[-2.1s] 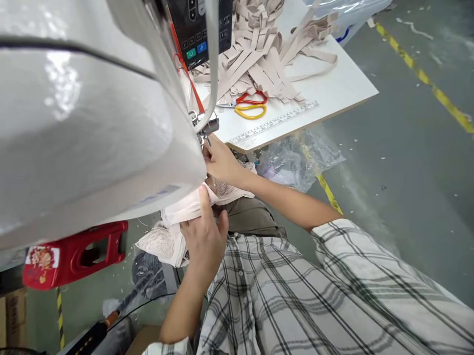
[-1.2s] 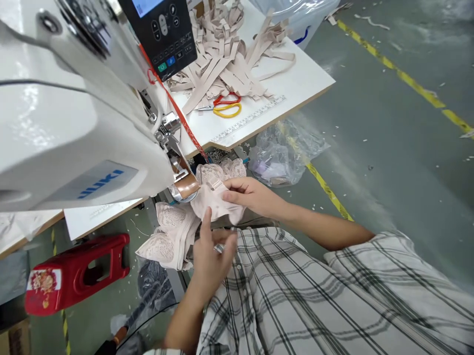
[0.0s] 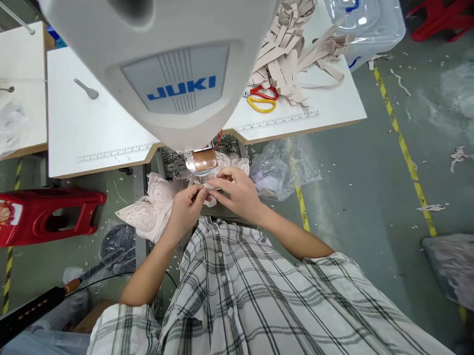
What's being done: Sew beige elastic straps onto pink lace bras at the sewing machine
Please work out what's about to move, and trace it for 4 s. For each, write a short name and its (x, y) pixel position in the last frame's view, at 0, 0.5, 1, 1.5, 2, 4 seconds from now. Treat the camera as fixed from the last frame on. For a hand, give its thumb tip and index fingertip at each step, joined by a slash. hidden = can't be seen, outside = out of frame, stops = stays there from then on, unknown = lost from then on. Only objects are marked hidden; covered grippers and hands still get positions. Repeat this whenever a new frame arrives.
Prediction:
pink lace bra: (220, 171) (224, 169) (219, 174) (210, 180) (213, 181) (220, 184)
red and yellow scissors: (258, 98) (258, 98) (254, 104) (261, 200) (234, 199) (255, 87)
left hand: (207, 189)/(210, 197) (206, 183)/(201, 197) (200, 184)/(200, 197) (195, 184)/(198, 194) (196, 190)/(199, 198) (205, 191)/(204, 190)
right hand: (212, 190)/(207, 184) (216, 182)/(211, 182) (254, 104)/(254, 96) (261, 205)/(257, 190) (233, 204)/(227, 193) (223, 177)/(225, 180)

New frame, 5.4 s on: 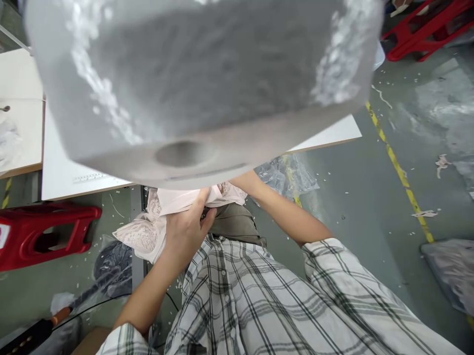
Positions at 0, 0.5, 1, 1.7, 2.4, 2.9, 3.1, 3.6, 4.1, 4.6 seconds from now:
pink lace bra: (204, 197) (203, 198) (206, 196) (216, 195) (222, 191) (249, 197) (260, 199) (271, 203) (250, 204) (248, 198)
left hand: (212, 207)/(209, 184) (211, 208)/(209, 185) (212, 209)/(209, 183) (219, 213)/(200, 185) (227, 213)/(213, 182) (257, 240)/(253, 213) (268, 250)/(263, 216) (257, 242)/(272, 211) (242, 234)/(248, 243) (247, 237)/(241, 233)

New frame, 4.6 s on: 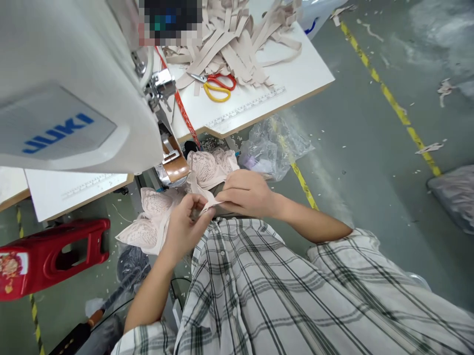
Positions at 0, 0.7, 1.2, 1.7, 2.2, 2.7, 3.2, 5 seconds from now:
pink lace bra: (208, 175) (194, 182) (195, 186) (200, 180) (206, 175) (208, 174) (209, 175) (192, 190)
red and yellow scissors: (213, 85) (213, 99) (224, 205) (220, 207) (222, 204) (222, 205) (225, 207) (214, 99)
left hand: (213, 211)/(211, 209) (178, 203)/(182, 206) (181, 202)/(184, 199) (188, 203)/(190, 198) (195, 200)/(198, 197) (197, 200)/(200, 199) (199, 204)/(199, 203) (166, 203)/(169, 202)
right hand: (217, 207)/(218, 206) (217, 105)/(217, 96) (228, 222)/(209, 199) (223, 221)/(207, 195) (217, 212)/(206, 191) (217, 210)/(208, 191) (221, 213)/(212, 194) (264, 157)/(256, 158)

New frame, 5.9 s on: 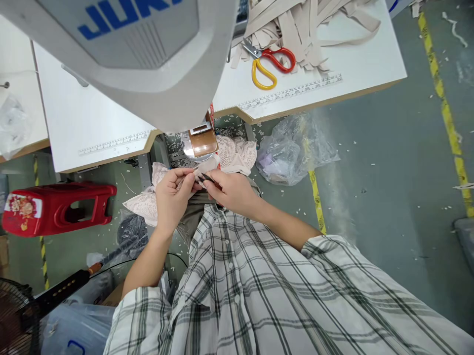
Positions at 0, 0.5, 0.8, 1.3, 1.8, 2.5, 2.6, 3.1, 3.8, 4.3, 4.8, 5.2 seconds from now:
pink lace bra: (226, 160) (230, 157) (229, 157) (222, 163) (227, 158) (227, 159) (227, 159) (223, 165) (219, 167) (221, 171) (217, 177) (199, 173)
thread snips on red cord: (205, 178) (223, 173) (208, 175) (220, 174) (209, 175) (211, 175) (210, 174) (222, 172) (305, 140) hidden hidden hidden
left hand: (194, 174)/(193, 172) (200, 178)/(199, 178) (203, 179)/(205, 177) (195, 176)/(196, 176) (201, 179)/(204, 176) (200, 177)/(200, 174) (200, 178)/(201, 174) (195, 172)/(195, 172) (203, 187)/(203, 188) (200, 194)/(198, 191) (186, 222)/(190, 177) (212, 215)/(191, 172)
right hand: (206, 182)/(208, 188) (211, 180)/(215, 176) (209, 179)/(214, 184) (214, 180)/(219, 179) (210, 180)/(212, 182) (207, 177)/(208, 178) (208, 176)/(209, 178) (215, 181)/(221, 182) (286, 150)/(299, 134) (229, 179)/(238, 178) (228, 191)/(229, 188) (215, 155)/(216, 159)

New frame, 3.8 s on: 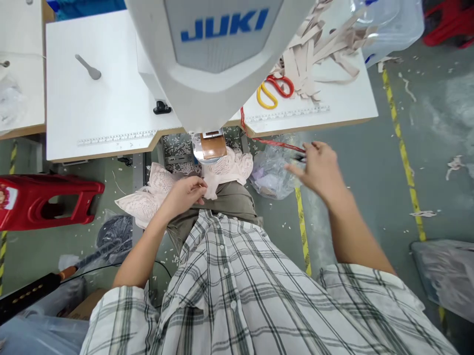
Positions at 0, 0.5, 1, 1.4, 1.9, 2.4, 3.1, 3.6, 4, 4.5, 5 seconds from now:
pink lace bra: (224, 171) (226, 174) (228, 177) (216, 169) (208, 152) (207, 151) (214, 148) (217, 149) (224, 150) (228, 145) (247, 156)
left hand: (207, 188)/(207, 189) (205, 194)/(202, 191) (196, 217)/(200, 176) (225, 210)/(212, 167) (216, 173)/(213, 144) (213, 166)/(209, 139) (214, 166)/(210, 137) (215, 168)/(191, 135) (222, 168)/(201, 134) (226, 170)/(210, 134) (253, 203)/(250, 168)
right hand: (285, 162)/(297, 149) (233, 182)/(241, 183) (237, 191)/(237, 189) (234, 155)/(231, 160) (217, 115)/(217, 115) (212, 109)/(211, 112) (211, 104)/(211, 109) (236, 125)/(235, 131) (231, 146)/(239, 144) (230, 149)/(243, 144) (254, 157)/(250, 170)

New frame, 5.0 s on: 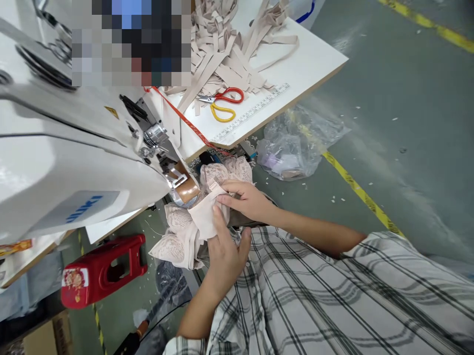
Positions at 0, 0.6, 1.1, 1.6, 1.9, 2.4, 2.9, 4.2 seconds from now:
pink lace bra: (215, 195) (228, 191) (220, 195) (218, 197) (217, 198) (215, 198) (215, 198) hidden
left hand: (246, 230)/(217, 210) (229, 231)/(225, 203) (222, 229)/(227, 233) (221, 232)/(226, 239) (220, 234)/(227, 241) stops
right hand: (217, 197)/(224, 205) (236, 218)/(248, 221) (236, 223)/(238, 221) (233, 230)/(234, 228) (232, 231)/(232, 228) (230, 234)/(226, 228) (230, 235)/(223, 228) unknown

